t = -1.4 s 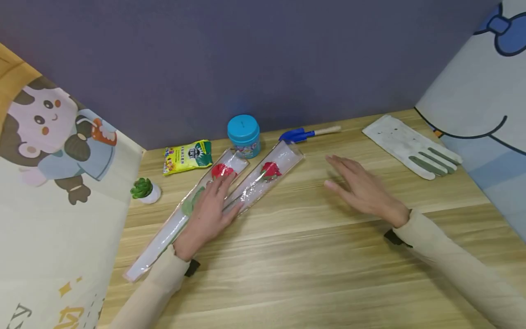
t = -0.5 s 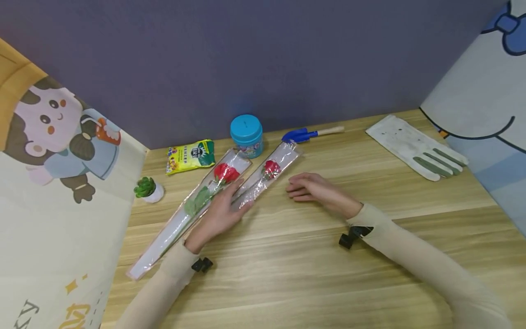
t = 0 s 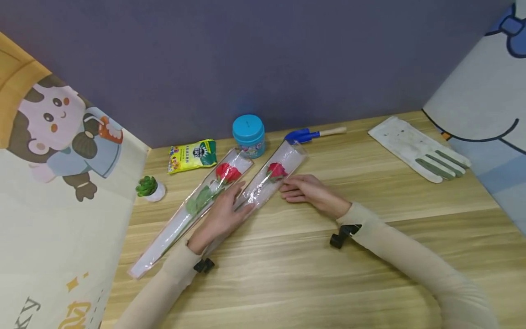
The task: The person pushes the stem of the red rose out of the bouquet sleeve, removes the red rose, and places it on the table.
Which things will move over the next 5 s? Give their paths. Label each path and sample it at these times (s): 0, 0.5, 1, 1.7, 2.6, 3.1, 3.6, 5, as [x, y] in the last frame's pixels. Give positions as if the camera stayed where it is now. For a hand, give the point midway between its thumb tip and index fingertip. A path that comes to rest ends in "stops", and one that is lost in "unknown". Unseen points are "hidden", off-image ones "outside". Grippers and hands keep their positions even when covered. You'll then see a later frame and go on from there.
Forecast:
red rose with bare stem: [249, 201] [250, 203] [253, 210] [268, 208] [278, 203] [289, 188] [305, 166] [312, 165]
clear pink bouquet sleeve: [251, 198] [251, 202] [257, 209] [271, 205] [280, 198] [293, 175] [313, 148] [313, 154]
left hand: [251, 193] [250, 199] [257, 205] [274, 205] [274, 202] [278, 212] [286, 220] [291, 222]
right hand: [286, 183] [285, 184] [287, 187] [285, 185] [291, 176] [305, 157] [324, 133] [324, 141]

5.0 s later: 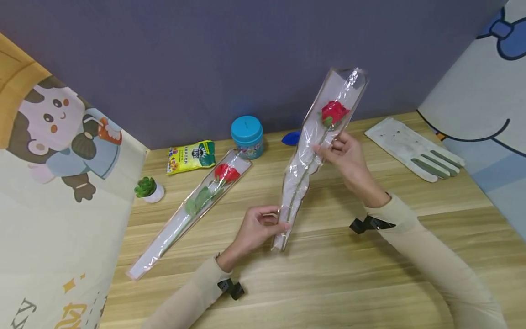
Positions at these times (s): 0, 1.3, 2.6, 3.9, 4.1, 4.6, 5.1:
red rose with bare stem: [310, 164] [311, 167] [323, 154] [319, 163] stops
clear pink bouquet sleeve: [311, 154] [308, 161] [318, 151] [312, 167] [312, 166] [312, 166] [308, 171]
left hand: [290, 221] [291, 213] [293, 216] [299, 205] stops
right hand: [322, 141] [314, 153] [329, 138] [329, 139] [329, 137] [329, 137] [325, 142]

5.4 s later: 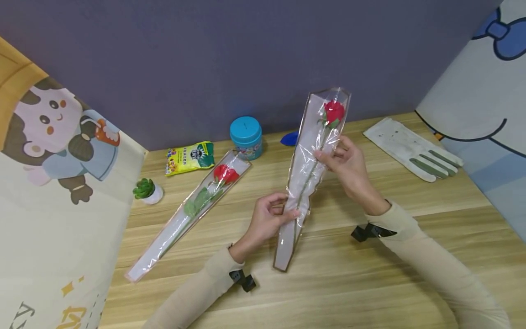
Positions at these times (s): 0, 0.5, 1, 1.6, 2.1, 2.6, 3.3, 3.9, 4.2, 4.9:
red rose with bare stem: [315, 164] [312, 161] [311, 156] [322, 148] [329, 142] [326, 144] [316, 153] [312, 156] [313, 158] [314, 161]
clear pink bouquet sleeve: [307, 174] [301, 178] [297, 180] [303, 178] [309, 167] [308, 169] [301, 182] [297, 188] [299, 190] [301, 191]
left hand: [299, 208] [299, 205] [297, 202] [299, 207] [298, 212] [295, 197] [298, 186] [299, 189] [300, 191] [303, 196]
right hand: [323, 145] [316, 154] [309, 164] [319, 148] [326, 144] [325, 146] [315, 153] [312, 158] [320, 149] [323, 134]

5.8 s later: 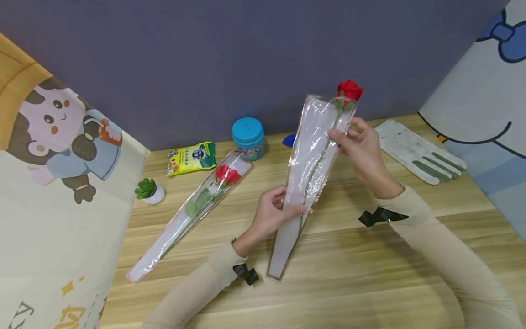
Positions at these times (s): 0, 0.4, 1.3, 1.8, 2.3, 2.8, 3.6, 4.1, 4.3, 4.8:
red rose with bare stem: [322, 154] [322, 156] [313, 161] [313, 163] [315, 158] [316, 159] [326, 152] [336, 144] [337, 144] [325, 153]
clear pink bouquet sleeve: [305, 182] [305, 186] [300, 199] [299, 200] [299, 197] [298, 196] [305, 188] [308, 177] [311, 178] [303, 191]
left hand: [304, 202] [304, 203] [305, 206] [302, 210] [302, 211] [300, 209] [301, 214] [298, 213] [300, 212] [301, 184]
right hand: [336, 123] [335, 129] [319, 147] [316, 154] [318, 150] [319, 146] [333, 139] [342, 131] [343, 131] [330, 143]

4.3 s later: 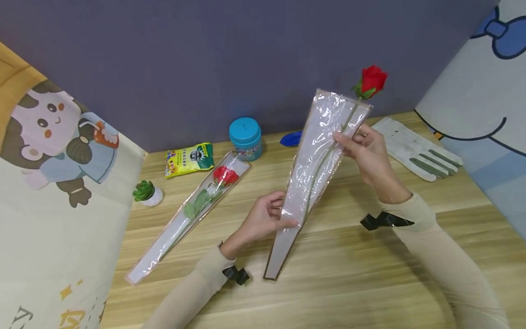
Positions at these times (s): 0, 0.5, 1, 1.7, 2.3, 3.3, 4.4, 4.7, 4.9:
red rose with bare stem: [334, 143] [323, 152] [318, 157] [317, 160] [314, 161] [318, 153] [323, 155] [335, 148] [348, 138]
clear pink bouquet sleeve: [309, 177] [301, 191] [297, 198] [294, 199] [291, 202] [292, 198] [288, 198] [284, 199] [279, 201]
left hand: [299, 211] [299, 184] [302, 186] [300, 189] [300, 190] [299, 195] [285, 190] [278, 193] [273, 196]
right hand: [340, 131] [328, 143] [322, 147] [324, 143] [319, 149] [321, 142] [348, 127] [360, 121] [370, 116]

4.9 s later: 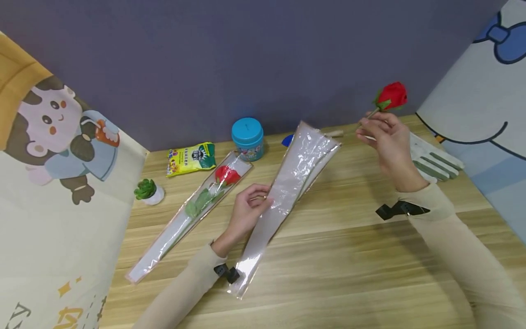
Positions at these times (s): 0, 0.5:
red rose with bare stem: [349, 139] [401, 87]
right hand: [371, 118] [415, 81]

